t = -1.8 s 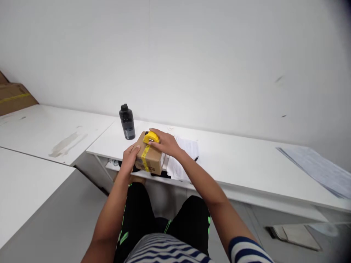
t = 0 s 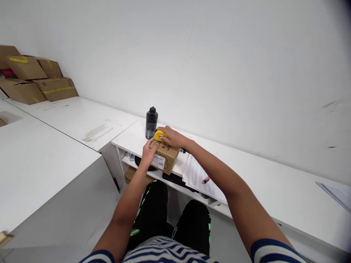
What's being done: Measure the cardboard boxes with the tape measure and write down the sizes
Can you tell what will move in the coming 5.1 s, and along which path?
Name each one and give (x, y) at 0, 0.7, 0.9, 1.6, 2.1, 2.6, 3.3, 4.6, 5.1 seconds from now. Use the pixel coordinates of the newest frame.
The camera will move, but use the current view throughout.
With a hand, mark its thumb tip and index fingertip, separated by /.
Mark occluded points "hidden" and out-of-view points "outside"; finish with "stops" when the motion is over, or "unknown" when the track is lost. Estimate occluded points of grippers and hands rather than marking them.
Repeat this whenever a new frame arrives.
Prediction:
small cardboard box with yellow tape: (166, 155) (165, 152) (167, 153) (170, 146) (171, 138) stops
yellow tape measure: (159, 136) (186, 142) (164, 132) (211, 159) (190, 190) (187, 177) (195, 162) (194, 162) (192, 160)
red and black pen: (206, 180) (206, 180) (206, 180) (206, 180) (206, 180) (206, 180) (235, 170) (232, 165) (234, 166)
left hand: (158, 143)/(156, 137) (159, 142)/(157, 136) (162, 141)/(159, 135) (160, 139)/(159, 134) (183, 181)/(173, 163) (194, 185)/(187, 169) (199, 165)/(196, 154) (196, 162)/(195, 156) (191, 156)/(190, 150)
right hand: (160, 137)/(155, 129) (183, 146)/(179, 135) (165, 137)/(162, 127) (212, 157)/(213, 156) (197, 187)/(186, 185) (219, 171)/(213, 164) (225, 167)/(224, 168) (223, 166)/(223, 172) (225, 167)/(224, 173)

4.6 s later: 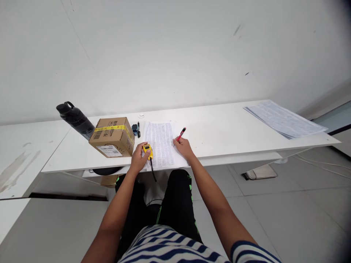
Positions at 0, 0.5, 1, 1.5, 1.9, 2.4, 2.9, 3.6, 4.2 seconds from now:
small cardboard box with yellow tape: (112, 137) (112, 137) (112, 137) (112, 137) (112, 137) (112, 137) (112, 137) (117, 151) (121, 149)
yellow tape measure: (148, 150) (144, 149) (143, 150) (143, 150) (144, 151) (142, 154) (127, 166) (96, 125) (115, 134)
red and black pen: (181, 134) (182, 135) (181, 135) (180, 136) (181, 136) (174, 141) (153, 135) stops
left hand: (148, 150)/(147, 143) (141, 147)/(139, 139) (139, 147)/(140, 142) (140, 147)/(139, 143) (140, 148)/(138, 145) (140, 154)/(138, 152) (119, 180)/(115, 178) (102, 141)/(97, 137) (104, 143)/(101, 138)
right hand: (174, 140)/(176, 145) (175, 140)/(177, 145) (174, 141)/(177, 146) (174, 141)/(178, 147) (175, 141)/(179, 147) (175, 141)/(177, 132) (123, 167)/(125, 156) (94, 131)/(98, 113) (114, 141)/(112, 117)

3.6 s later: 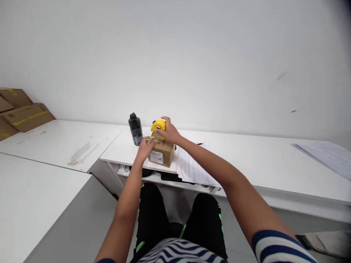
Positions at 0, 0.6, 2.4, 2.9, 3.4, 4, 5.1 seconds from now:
small cardboard box with yellow tape: (162, 152) (165, 151) (169, 153) (170, 153) (170, 149) (171, 155) (171, 152)
yellow tape measure: (159, 127) (169, 136) (166, 129) (169, 136) (187, 141) (167, 134) (190, 153)
left hand: (157, 140)/(151, 137) (158, 142)/(154, 138) (158, 138)/(153, 134) (157, 141)/(154, 137) (157, 140)/(154, 137) (158, 142)/(155, 139) (162, 139)/(165, 134)
right hand: (157, 131)/(161, 119) (168, 141)/(169, 124) (163, 131)/(167, 120) (168, 140)/(172, 127) (183, 144)/(189, 128) (166, 138)/(166, 128) (186, 156)/(190, 142)

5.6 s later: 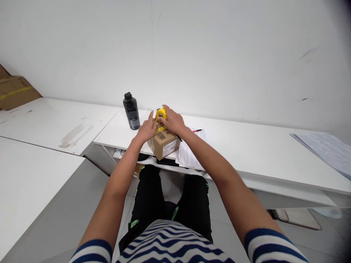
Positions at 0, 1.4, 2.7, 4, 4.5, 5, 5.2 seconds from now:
small cardboard box with yellow tape: (163, 142) (158, 143) (159, 141) (149, 136) (152, 139) (154, 138) (158, 138)
yellow tape measure: (161, 115) (150, 129) (186, 136) (174, 129) (159, 124) (180, 129) (181, 129)
left hand: (157, 125)/(153, 111) (140, 138)/(139, 131) (140, 137)/(143, 130) (132, 138)/(130, 136) (149, 140)/(137, 131) (145, 140)/(137, 138) (148, 139)/(141, 135)
right hand: (160, 118)/(163, 106) (151, 133)/(145, 122) (187, 141)/(184, 126) (179, 128)/(180, 123) (158, 124)/(169, 110) (182, 126)/(191, 124) (182, 127)/(190, 124)

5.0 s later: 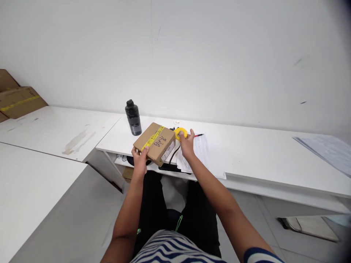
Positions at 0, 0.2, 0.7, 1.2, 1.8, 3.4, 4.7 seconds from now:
small cardboard box with yellow tape: (155, 143) (159, 143) (162, 144) (161, 149) (162, 146) (144, 136) (144, 136)
yellow tape measure: (181, 134) (182, 134) (170, 122) (155, 127) (180, 138) hidden (172, 138)
red and black pen: (199, 135) (199, 135) (199, 135) (199, 135) (199, 135) (199, 135) (228, 150)
left hand: (147, 145)/(138, 143) (149, 144)/(142, 140) (147, 129)/(141, 126) (154, 134)/(153, 128) (153, 133)/(154, 130) (180, 149)/(178, 141) (189, 154)/(179, 142)
right hand: (183, 130)/(191, 129) (183, 132)/(191, 129) (169, 122)/(174, 116) (155, 132)/(154, 119) (176, 141)/(175, 131) unknown

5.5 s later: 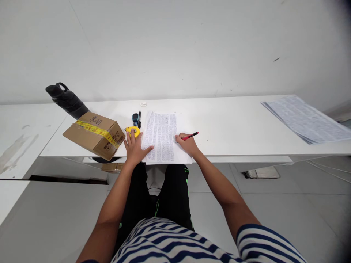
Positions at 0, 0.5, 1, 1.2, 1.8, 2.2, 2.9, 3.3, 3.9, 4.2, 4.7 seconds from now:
small cardboard box with yellow tape: (95, 135) (95, 135) (95, 135) (95, 135) (95, 135) (95, 135) (95, 135) (95, 135) (107, 147) (108, 148) (106, 143)
yellow tape measure: (133, 131) (133, 131) (133, 131) (133, 131) (134, 136) (135, 140) (129, 148) (123, 177) (75, 129) (80, 129) (118, 136)
red and black pen: (189, 136) (189, 137) (189, 137) (189, 137) (187, 137) (170, 136) stops
left hand: (153, 147)/(141, 133) (153, 147)/(142, 135) (153, 147)/(142, 135) (153, 147)/(142, 135) (142, 142)/(145, 141) (132, 145)/(135, 140) (129, 159)/(130, 149) (109, 196)/(100, 178) (78, 144)/(72, 133) (78, 143)/(78, 136) (77, 142)/(78, 134)
right hand: (176, 137)/(183, 143) (176, 137)/(184, 144) (176, 137)/(185, 143) (176, 137)/(185, 143) (177, 135)/(180, 143) (181, 138)/(191, 124) (170, 206)/(180, 191) (115, 186)/(122, 172) (66, 137)/(61, 121) (75, 137)/(68, 120) (114, 141)/(113, 122)

